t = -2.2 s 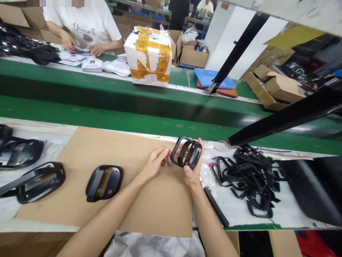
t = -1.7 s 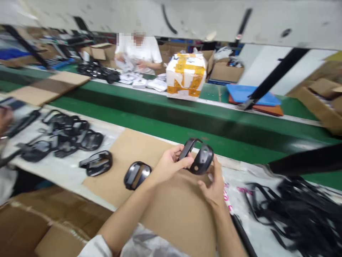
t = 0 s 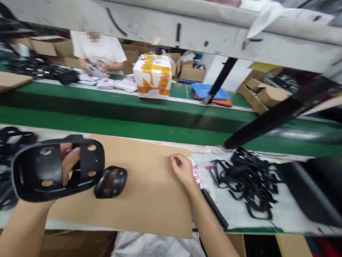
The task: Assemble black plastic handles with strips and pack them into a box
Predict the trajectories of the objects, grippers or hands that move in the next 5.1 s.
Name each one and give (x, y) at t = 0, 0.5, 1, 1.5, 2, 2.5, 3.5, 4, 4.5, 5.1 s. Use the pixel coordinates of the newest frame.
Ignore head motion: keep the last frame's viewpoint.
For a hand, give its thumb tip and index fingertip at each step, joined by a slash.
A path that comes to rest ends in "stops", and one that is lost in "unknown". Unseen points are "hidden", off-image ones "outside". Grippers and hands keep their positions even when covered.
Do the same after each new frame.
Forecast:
black plastic handle base: (95, 159) (168, 148) (169, 153) (174, 154) (175, 156) (172, 152) (174, 155) (173, 156) (174, 155) (183, 151)
black U-shaped strip: hidden (223, 171) (212, 155) (175, 151) (170, 154) (165, 150) (166, 153) (164, 153) (166, 152) (175, 146)
right hand: (173, 158)/(169, 160) (226, 159)/(224, 159) (220, 147)/(219, 146) (183, 144)/(182, 145) (184, 147)/(179, 146) (173, 157)/(180, 138) (171, 158)/(176, 140) (170, 158)/(174, 141) (175, 155)/(179, 142) (182, 152)/(188, 139)

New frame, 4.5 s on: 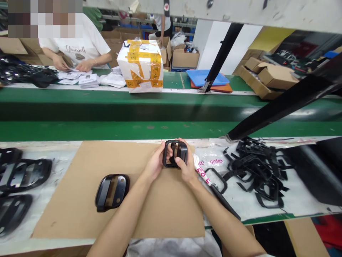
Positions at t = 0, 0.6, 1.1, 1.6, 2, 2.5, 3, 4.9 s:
black plastic handle base: (176, 153) (186, 149) (184, 149) (174, 156) (177, 157) (180, 161) (180, 161) (176, 157)
black U-shaped strip: (167, 153) (176, 146) (175, 145) hidden hidden hidden hidden hidden
hammer with white-wrapped head: (212, 186) (212, 186) (212, 186) (207, 177) (209, 176) (198, 190) (192, 188) (197, 180)
left hand: (166, 140)/(171, 151) (174, 147)/(173, 156) (178, 155)/(176, 153) (168, 151)/(170, 149) (172, 152)/(173, 146) (174, 155)/(176, 149) (174, 154)/(177, 150) (181, 163)/(180, 165)
right hand: (177, 157)/(179, 139) (185, 151)/(189, 135) (179, 155)/(191, 135) (206, 179)/(207, 182) (210, 178)/(206, 176) (198, 195)/(192, 191) (194, 196)/(188, 180) (185, 190)/(189, 178)

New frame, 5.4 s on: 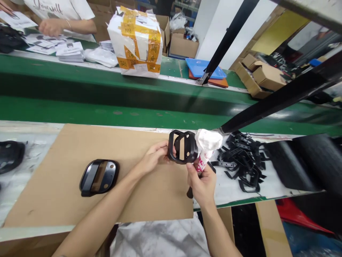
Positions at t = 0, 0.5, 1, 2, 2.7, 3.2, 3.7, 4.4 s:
black plastic handle base: (183, 147) (174, 161) (174, 151) (174, 151) (174, 151) (145, 134) (153, 145) (163, 158)
hammer with white-wrapped head: (200, 163) (190, 171) (195, 177) (185, 173) (188, 173) (184, 179) (184, 168) hidden
left hand: (171, 150)/(172, 153) (168, 146)/(170, 148) (166, 145)/(166, 141) (166, 145)/(168, 142) (165, 145)/(168, 142) (155, 131)/(155, 137) unknown
right hand: (188, 163)/(194, 174) (182, 164)/(182, 168) (194, 181)/(191, 167) (186, 178)/(181, 164) (188, 176)/(182, 163) (185, 183)/(181, 171) (186, 171)/(184, 161) (167, 148)/(163, 142)

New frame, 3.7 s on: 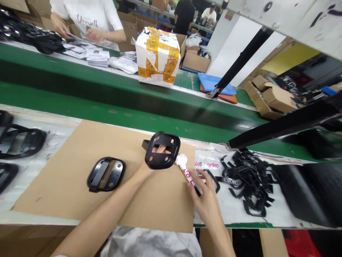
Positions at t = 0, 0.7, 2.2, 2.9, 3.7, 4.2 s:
black plastic handle base: (163, 150) (170, 165) (163, 156) (166, 171) (171, 171) (171, 170)
hammer with white-wrapped head: (190, 178) hidden hidden (178, 163) stops
right hand: (191, 182)/(189, 171) (175, 155)/(172, 148) (175, 166)/(173, 148) (172, 158)/(168, 153) (172, 155)/(168, 152) (175, 156)/(168, 151)

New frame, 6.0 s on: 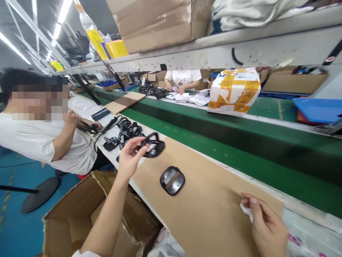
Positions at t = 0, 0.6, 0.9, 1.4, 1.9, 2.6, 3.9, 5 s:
black plastic handle base: (152, 146) (110, 129) hidden hidden hidden hidden hidden hidden
black plastic handle base: (172, 181) (172, 181) (172, 181) (180, 172) (231, 177) (249, 194) (239, 192) (239, 189)
black U-shaped strip: outside outside outside outside outside (256, 191) (233, 182) (232, 179)
left hand: (147, 147)/(144, 140) (117, 135)/(116, 131) (119, 136)/(121, 136) (183, 175)/(181, 163) (244, 178)/(238, 173) unknown
right hand: (250, 196)/(243, 197) (247, 197)/(241, 196) (245, 196)/(240, 197) (254, 197)/(244, 194) outside/(298, 253) (268, 186)/(266, 185) (257, 186)/(258, 187) (242, 196)/(254, 174)

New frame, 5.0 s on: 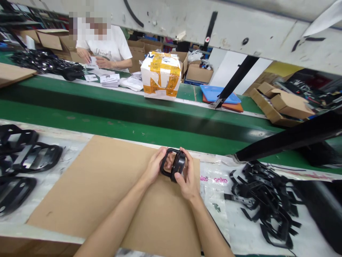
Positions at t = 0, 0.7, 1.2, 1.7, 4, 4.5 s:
black plastic handle base: (175, 165) (173, 168) (174, 167) (173, 169) (186, 163) (178, 162)
black U-shaped strip: (167, 161) (166, 164) (167, 163) (164, 165) (177, 158) (171, 157)
left hand: (167, 148)/(170, 154) (169, 150)/(165, 158) (167, 149)/(167, 157) (167, 147)/(166, 161) (176, 155)/(171, 167) (175, 160)/(176, 160)
right hand: (175, 173)/(182, 150) (170, 178)/(179, 152) (171, 177)/(180, 151) (173, 179)/(179, 152) (192, 168)/(192, 150) (172, 170)/(184, 148)

